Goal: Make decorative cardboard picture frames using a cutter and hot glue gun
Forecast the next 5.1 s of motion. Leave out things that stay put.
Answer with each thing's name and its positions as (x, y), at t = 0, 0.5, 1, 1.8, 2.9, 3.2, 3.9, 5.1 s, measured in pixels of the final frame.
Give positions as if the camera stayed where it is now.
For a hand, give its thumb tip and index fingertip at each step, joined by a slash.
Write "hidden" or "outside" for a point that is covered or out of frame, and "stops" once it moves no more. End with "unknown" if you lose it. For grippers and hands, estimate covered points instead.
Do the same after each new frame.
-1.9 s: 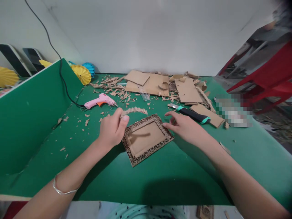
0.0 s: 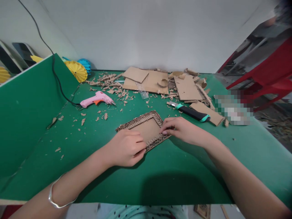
left hand: (146, 149)/(142, 151) (140, 146)/(144, 150) (141, 147)/(145, 147) (139, 149)/(146, 145) (140, 150)/(151, 143) (140, 148)/(151, 144) (140, 150)/(150, 146) (141, 151)/(149, 145)

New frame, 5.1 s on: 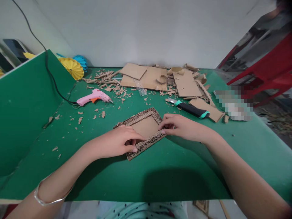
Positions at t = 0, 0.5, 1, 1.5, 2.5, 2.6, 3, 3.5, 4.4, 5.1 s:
corrugated cardboard strip: (149, 138) (150, 136) (149, 137) (149, 139) (149, 138) (149, 137) (154, 136) (160, 132) (157, 139) (152, 130)
left hand: (139, 149)/(147, 143) (140, 143)/(147, 136) (139, 144)/(143, 142) (136, 144)/(143, 143) (137, 144)/(148, 142) (137, 144)/(147, 142) (151, 141)/(150, 136) (161, 131)/(157, 133) (157, 139)/(158, 138) (151, 130)/(153, 127)
right hand: (161, 132)/(158, 133) (163, 123)/(161, 124) (162, 126)/(159, 126) (161, 130)/(160, 132) (165, 130)/(161, 130) (165, 129)/(162, 129) (165, 129)/(159, 132) (164, 128)/(161, 133) (172, 108)/(170, 113) (167, 122)/(168, 128)

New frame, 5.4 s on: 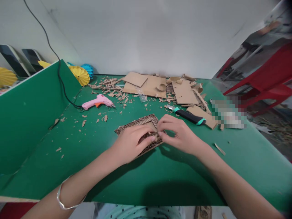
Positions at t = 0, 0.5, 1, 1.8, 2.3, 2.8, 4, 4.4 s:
rectangular cardboard picture frame: (143, 132) (143, 132) (143, 132) (143, 132) (143, 132) (143, 132) (141, 138) (140, 135)
corrugated cardboard strip: (156, 135) (153, 140) (149, 134) (148, 144) (144, 145) (145, 145) (128, 117) (128, 117)
left hand: (154, 137)/(154, 136) (153, 139)/(148, 144) (152, 134)/(152, 132) (137, 150)/(140, 149) (131, 148)/(133, 155) (133, 150)/(132, 154) (131, 132)/(128, 124) (133, 138)/(128, 130)
right hand: (160, 132)/(160, 137) (155, 137)/(156, 145) (163, 119)/(163, 123) (162, 136)/(159, 140) (160, 136)/(158, 140) (157, 141)/(156, 141) (180, 108)/(178, 110) (160, 129)/(163, 129)

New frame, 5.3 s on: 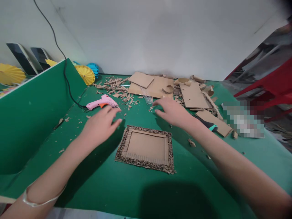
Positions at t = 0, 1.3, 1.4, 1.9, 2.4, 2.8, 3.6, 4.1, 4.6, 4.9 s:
rectangular cardboard picture frame: (146, 147) (134, 135) (133, 133) stops
pink hot glue gun: (103, 101) (136, 100) (137, 101) (137, 101) (139, 102) (138, 102) stops
left hand: (119, 118)/(119, 110) (131, 110)/(125, 101) (130, 109)/(125, 101) (129, 108)/(128, 99) (128, 106)/(130, 101) (126, 106)/(127, 102) (127, 107)/(127, 100) (125, 105)/(126, 101) (131, 111)/(126, 100) (130, 109)/(129, 98)
right hand: (158, 109)/(154, 106) (153, 153)/(156, 123) (151, 148)/(153, 125) (148, 145)/(150, 130) (149, 145)/(149, 130) unknown

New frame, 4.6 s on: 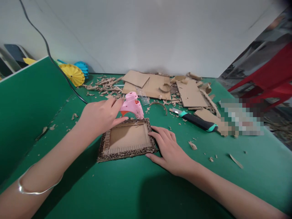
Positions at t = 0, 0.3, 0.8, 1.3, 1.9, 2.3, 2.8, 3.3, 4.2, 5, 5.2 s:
pink hot glue gun: (131, 104) (132, 105) (131, 104) (129, 106) (126, 106) (125, 106) (123, 106) (120, 107) (107, 109) (101, 111) (101, 111)
left hand: (126, 116)/(119, 103) (125, 113)/(122, 101) (121, 111)/(123, 101) (116, 111)/(116, 106) (115, 111)/(114, 107) (112, 112)/(112, 109) (114, 114)/(112, 106) (106, 110)/(109, 106) (94, 115)/(94, 108) (87, 118)/(90, 110) (83, 118)/(90, 112)

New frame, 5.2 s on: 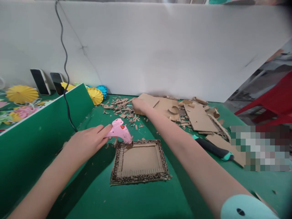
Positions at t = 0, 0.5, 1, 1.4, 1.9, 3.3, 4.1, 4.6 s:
pink hot glue gun: (119, 130) (120, 129) (120, 131) (120, 131) (121, 132) (131, 131) (124, 131) (110, 132)
long translucent glue stick: (130, 106) (132, 85) (137, 93) (131, 70) (121, 65) (101, 79) (88, 81) (69, 77)
large cardboard sheet: (162, 108) (162, 100) (164, 112) stops
small cardboard rectangle: (150, 100) hidden hidden hidden hidden (152, 106) stops
left hand: (103, 136)/(109, 131) (111, 137)/(110, 130) (110, 137)/(111, 130) (107, 137)/(108, 131) (113, 138)/(111, 131) (123, 137)/(120, 131) (113, 136)/(114, 134) (98, 138)/(100, 133)
right hand: (128, 107)/(128, 104) (131, 87)/(131, 87) (136, 104)/(137, 103) (117, 99)/(121, 100) (115, 101)/(121, 103) (163, 181)/(161, 176) (166, 189)/(161, 180) (166, 188)/(161, 181)

